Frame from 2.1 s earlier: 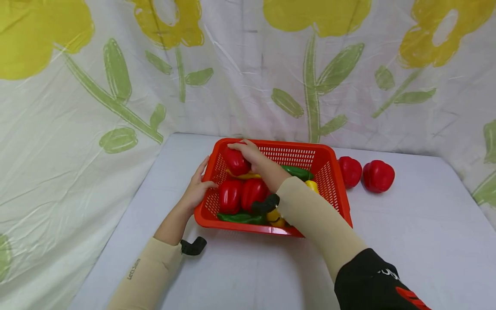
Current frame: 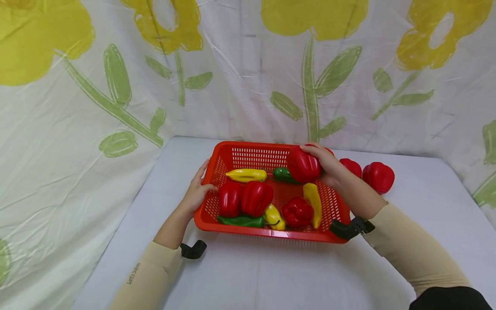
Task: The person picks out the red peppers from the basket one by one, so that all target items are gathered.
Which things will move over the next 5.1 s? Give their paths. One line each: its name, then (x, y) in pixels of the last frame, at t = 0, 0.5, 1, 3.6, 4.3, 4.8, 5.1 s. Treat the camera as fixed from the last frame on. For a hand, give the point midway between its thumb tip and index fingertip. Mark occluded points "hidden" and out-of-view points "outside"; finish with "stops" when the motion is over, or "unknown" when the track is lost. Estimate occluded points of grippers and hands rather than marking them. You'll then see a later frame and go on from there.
red bell pepper: (303, 164) (320, 167) (335, 172) (360, 207) (359, 211) (357, 213) (356, 214)
right hand: (299, 145) (315, 148) (333, 153) (362, 190) (359, 193) (352, 195) (350, 196)

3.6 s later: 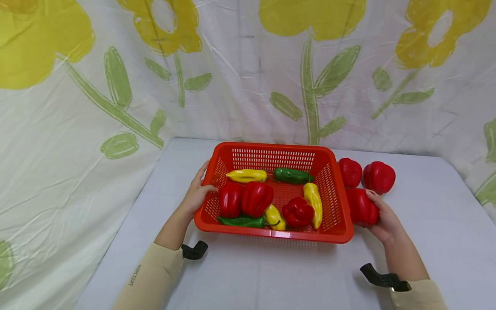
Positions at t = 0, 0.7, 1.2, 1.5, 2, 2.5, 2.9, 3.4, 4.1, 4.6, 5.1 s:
right hand: (363, 190) (360, 193) (353, 195) (350, 196) (352, 195) (353, 197) (353, 196) (354, 195) (365, 185) (366, 175) (354, 164)

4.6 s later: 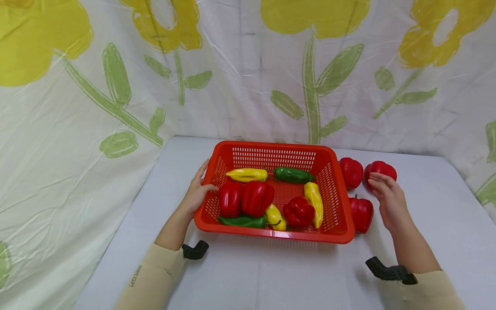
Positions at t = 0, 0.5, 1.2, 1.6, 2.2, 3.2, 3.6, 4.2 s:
right hand: (368, 175) (356, 165) (324, 166) (311, 176) (298, 189) (286, 204) (282, 203) (279, 202)

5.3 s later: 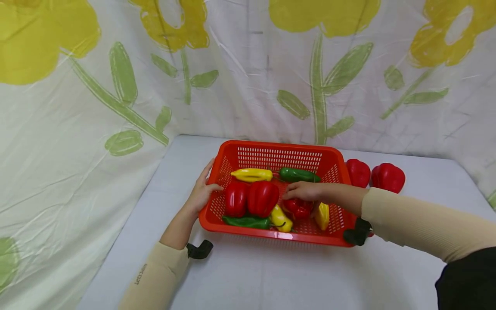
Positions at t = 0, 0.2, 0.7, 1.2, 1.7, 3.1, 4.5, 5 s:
red bell pepper: (298, 207) (300, 203) (302, 195) (303, 194) (309, 197) (348, 196) (403, 208) (410, 216)
right hand: (281, 199) (282, 195) (284, 186) (287, 183) (295, 185) (343, 181) (408, 193) (416, 200)

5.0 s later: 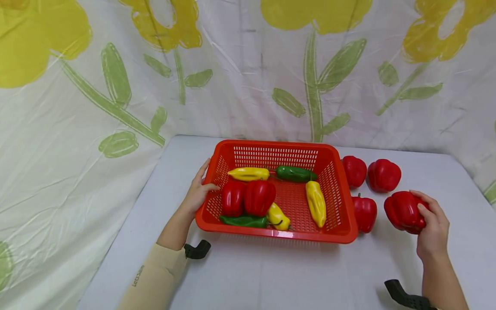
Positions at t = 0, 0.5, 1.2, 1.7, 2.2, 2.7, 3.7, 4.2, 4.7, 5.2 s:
red bell pepper: (406, 212) (406, 218) (395, 216) (395, 217) (395, 218) (397, 221) (398, 213) stops
right hand: (412, 195) (411, 202) (400, 203) (399, 202) (401, 204) (406, 203) (405, 172) (348, 154) (301, 152) (279, 155)

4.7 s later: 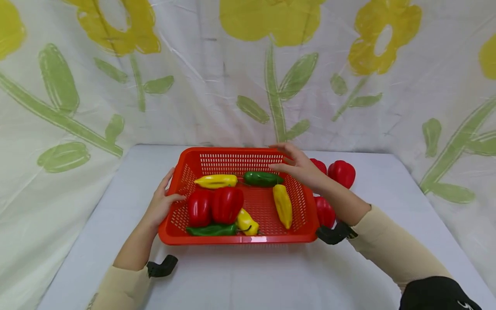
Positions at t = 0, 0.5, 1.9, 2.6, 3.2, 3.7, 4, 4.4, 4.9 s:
right hand: (267, 156) (247, 160) (218, 192) (211, 198) stops

